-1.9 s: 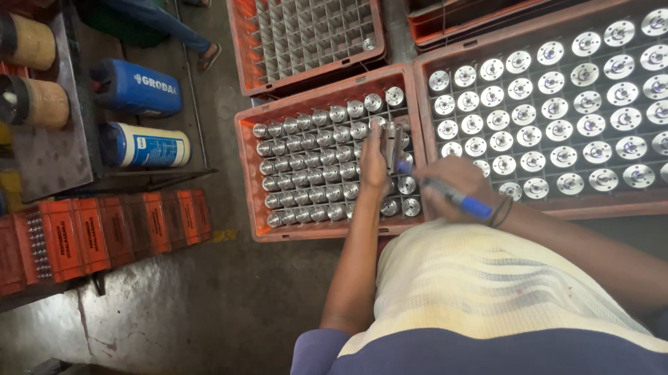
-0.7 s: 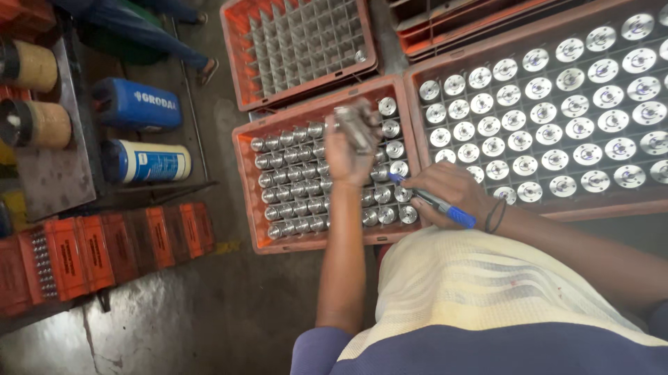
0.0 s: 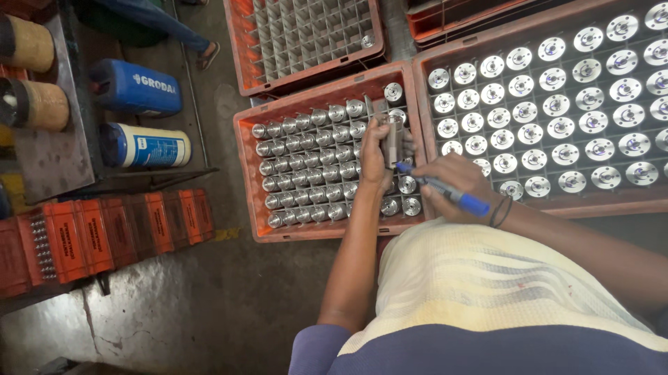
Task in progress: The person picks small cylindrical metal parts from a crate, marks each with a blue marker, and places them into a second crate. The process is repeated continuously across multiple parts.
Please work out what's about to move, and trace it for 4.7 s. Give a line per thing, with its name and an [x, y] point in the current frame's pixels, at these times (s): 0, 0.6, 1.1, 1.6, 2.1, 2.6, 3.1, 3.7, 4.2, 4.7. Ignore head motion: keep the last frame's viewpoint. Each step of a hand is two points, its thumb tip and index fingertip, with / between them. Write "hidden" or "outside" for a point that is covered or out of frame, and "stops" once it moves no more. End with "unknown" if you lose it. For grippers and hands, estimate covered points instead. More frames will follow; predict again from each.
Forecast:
blue marker: [443, 187] [455, 175] [464, 173] [442, 191] [449, 184] [460, 174] [461, 173] [446, 191] [459, 186] [461, 180]
cylindrical metal part: [395, 140] [377, 104] [375, 103] stops
cylindrical metal part: [394, 92] [394, 92] [395, 92] [384, 133] [391, 148] [394, 90] stops
cylindrical metal part: [386, 186] [386, 186] [386, 186] [386, 186] [386, 186] [386, 186] [381, 186] [378, 164] [380, 177] hidden
left hand: [386, 126]/[391, 120] [397, 101]/[385, 90] [406, 104]/[388, 86] [372, 117]/[388, 110] [393, 131]/[394, 124] [379, 118]/[372, 94] [391, 198]/[376, 180] [361, 140]/[383, 139] [390, 182]/[380, 171] [413, 193]/[397, 173]
right hand: [425, 186]/[418, 175] [436, 172]/[430, 157] [442, 170]/[437, 154] [423, 187]/[417, 175] [429, 182]/[421, 170] [438, 170]/[433, 154] [439, 170]/[433, 156] [421, 190]/[410, 180] [435, 184]/[426, 169] [441, 177]/[432, 163]

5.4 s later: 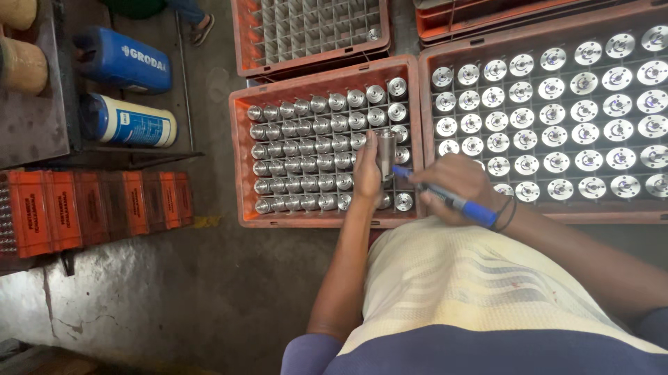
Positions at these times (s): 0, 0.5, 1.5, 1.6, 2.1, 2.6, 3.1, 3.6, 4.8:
blue marker: [445, 195] [451, 188] [435, 203] [430, 198] [436, 190] [451, 183] [433, 209] [439, 200] [600, 184]
cylindrical metal part: [386, 154] [387, 157] [400, 179] stops
cylindrical metal part: [384, 201] [376, 189] [360, 165] [371, 160] [370, 164] [384, 201] stops
cylindrical metal part: [403, 202] [403, 202] [403, 202] [403, 202] [403, 202] [403, 202] [371, 161] [379, 162] [400, 201]
left hand: [370, 130]/[397, 134] [378, 139]/[389, 140] [343, 148]/[365, 143] [356, 139]/[379, 139] [366, 151]/[366, 137] [400, 209]/[392, 195] [354, 143]/[376, 138] [378, 141]/[377, 140] [393, 184]/[381, 158]
right hand: [423, 191]/[417, 183] [431, 181]/[423, 168] [416, 201]/[406, 189] [408, 198]/[401, 187] [413, 189]/[404, 174] [430, 180]/[423, 166] [416, 204]/[408, 192] [418, 200]/[409, 188] [582, 173]/[571, 165]

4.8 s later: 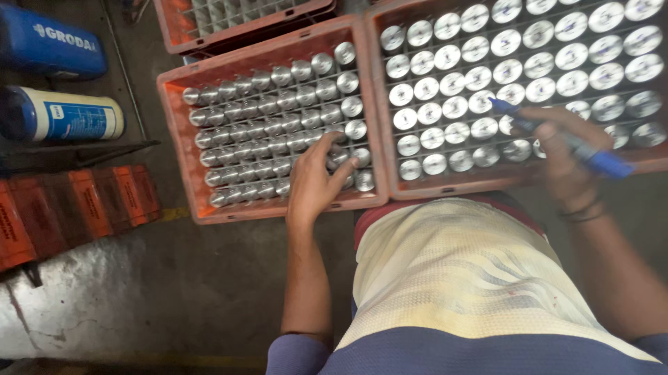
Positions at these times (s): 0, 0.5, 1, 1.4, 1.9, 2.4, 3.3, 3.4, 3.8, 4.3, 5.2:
blue marker: [561, 138] [612, 131] [664, 125] outside [525, 190] [530, 176] [552, 150] [557, 152] [511, 178] [506, 190] [505, 176]
flanged metal cylinder: [408, 146] [408, 146] [393, 147] [389, 145] [432, 135] [396, 139] [388, 142] stops
flanged metal cylinder: [432, 139] [432, 139] [432, 139] [432, 139] hidden hidden [405, 138] [399, 142] [429, 129] [420, 142] hidden
flanged metal cylinder: [457, 132] [457, 132] [457, 132] [457, 132] [457, 132] [457, 132] [457, 132] [457, 132] hidden hidden [437, 130]
left hand: [357, 159]/[342, 132] [350, 124]/[336, 116] [371, 160]/[364, 145] [383, 154]/[366, 136] [406, 119]/[416, 111] [405, 140]/[382, 128] [407, 150]/[385, 141] [399, 155]/[382, 135] [404, 112]/[417, 103] [410, 123]/[403, 105] [420, 108]/[437, 105]
right hand: [543, 129]/[532, 121] outside outside [646, 128]/[649, 111] [487, 183]/[483, 175] [492, 170]/[491, 153] [519, 141]/[520, 125] [524, 142]/[523, 127] [484, 169]/[481, 160] [478, 188]/[474, 175] [482, 171]/[476, 159]

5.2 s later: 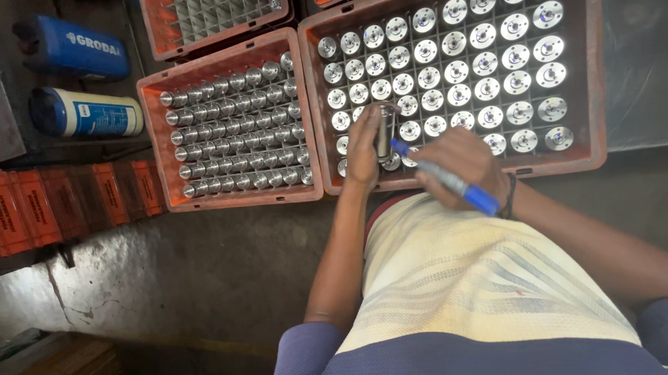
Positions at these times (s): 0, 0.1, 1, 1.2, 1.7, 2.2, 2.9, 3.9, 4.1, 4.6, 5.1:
blue marker: [445, 177] [443, 186] [475, 163] [488, 156] [453, 182] [465, 166] [438, 189] [445, 175] [438, 179] [449, 164] [426, 185]
flanged metal cylinder: hidden hidden [384, 110] [369, 109] [392, 126] [378, 112] [386, 110] stops
flanged metal cylinder: hidden hidden hidden hidden hidden hidden [362, 124] [380, 136] [372, 132] [364, 116] [364, 116]
flanged metal cylinder: [340, 121] [340, 121] [340, 121] [340, 121] [340, 121] [340, 121] [340, 121] [340, 121] [340, 120] [340, 118] [364, 134]
left hand: [376, 111]/[397, 107] [375, 109]/[392, 105] [398, 121]/[373, 101] [373, 113]/[357, 98] [374, 104]/[393, 103] [387, 112]/[365, 99] [344, 100]/[368, 93] [381, 115]/[378, 104] [365, 113]/[371, 103] [352, 133]/[330, 111] [347, 115]/[364, 110]
right hand: [424, 172]/[418, 160] [420, 178]/[417, 168] [448, 153]/[445, 137] [460, 147]/[458, 131] [427, 174]/[423, 163] [437, 159]/[435, 145] [418, 181]/[415, 170] [421, 167]/[415, 159] [416, 174]/[411, 162] [424, 160]/[420, 145] [405, 180]/[401, 170]

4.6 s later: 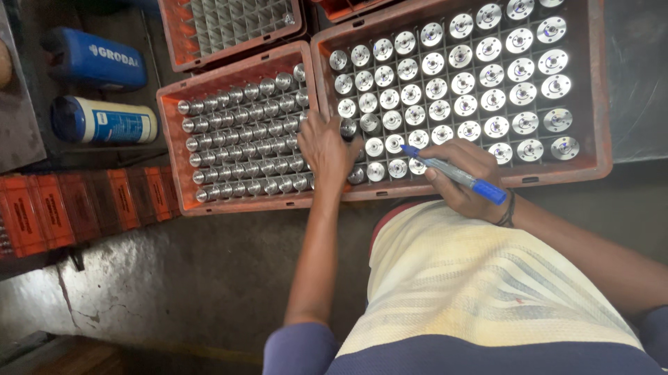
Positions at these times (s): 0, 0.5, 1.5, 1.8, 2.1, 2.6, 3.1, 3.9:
blue marker: [454, 174] [431, 194] [451, 177] [458, 173] [444, 194] [442, 189] [453, 161] [447, 171]
flanged metal cylinder: [348, 128] [371, 144] [351, 132] [348, 138] stops
flanged metal cylinder: [347, 107] [347, 107] [347, 107] [345, 107] [343, 119] [392, 139] [347, 114] hidden
flanged metal cylinder: [367, 103] [367, 103] [367, 103] [367, 103] [367, 103] [367, 103] [367, 103] [347, 108]
left hand: [360, 143]/[338, 121] [354, 125]/[371, 120] [353, 132]/[337, 115] [350, 121]/[333, 102] [316, 113]/[339, 98] [393, 120]/[390, 114] [354, 130]/[336, 105] [332, 107]/[347, 91]
right hand: [429, 170]/[426, 155] [411, 189]/[407, 179] [427, 173]/[424, 158] [434, 168]/[429, 155] [423, 186]/[417, 172] [420, 185]/[416, 173] [428, 158]/[424, 143] [427, 164]/[421, 151]

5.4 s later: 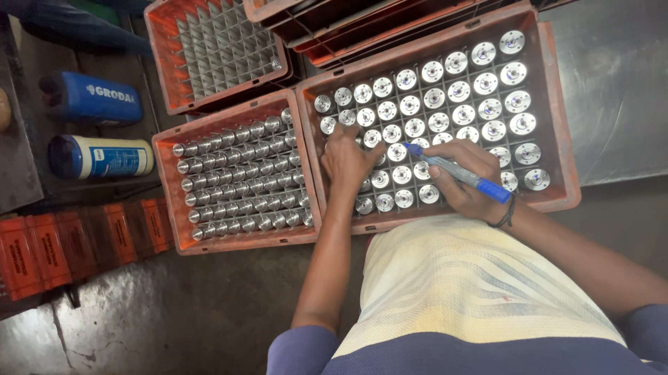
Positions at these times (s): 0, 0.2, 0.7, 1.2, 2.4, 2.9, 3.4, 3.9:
blue marker: [458, 173] [465, 170] [435, 200] [453, 184] [448, 198] [482, 175] [472, 193] [460, 193]
flanged metal cylinder: [372, 138] [359, 138] [388, 145] [367, 137] hidden hidden hidden [365, 139]
flanged metal cylinder: [391, 133] [391, 133] [391, 133] [391, 133] [402, 145] [389, 133] hidden hidden
flanged metal cylinder: [414, 127] [414, 127] [414, 127] [414, 127] [414, 127] [414, 127] [396, 115] [411, 144]
left hand: [382, 148]/[354, 128] [368, 142]/[351, 131] [372, 122]/[396, 124] [378, 136]/[367, 129] [405, 124]/[399, 120] [402, 139]/[390, 121] [364, 109]/[394, 101] [415, 122]/[410, 113]
right hand: [431, 166]/[429, 153] [439, 165]/[436, 150] [414, 194]/[409, 183] [425, 176]/[421, 166] [427, 195]/[424, 181] [455, 163]/[455, 150] [449, 182]/[447, 169] [438, 186]/[436, 173]

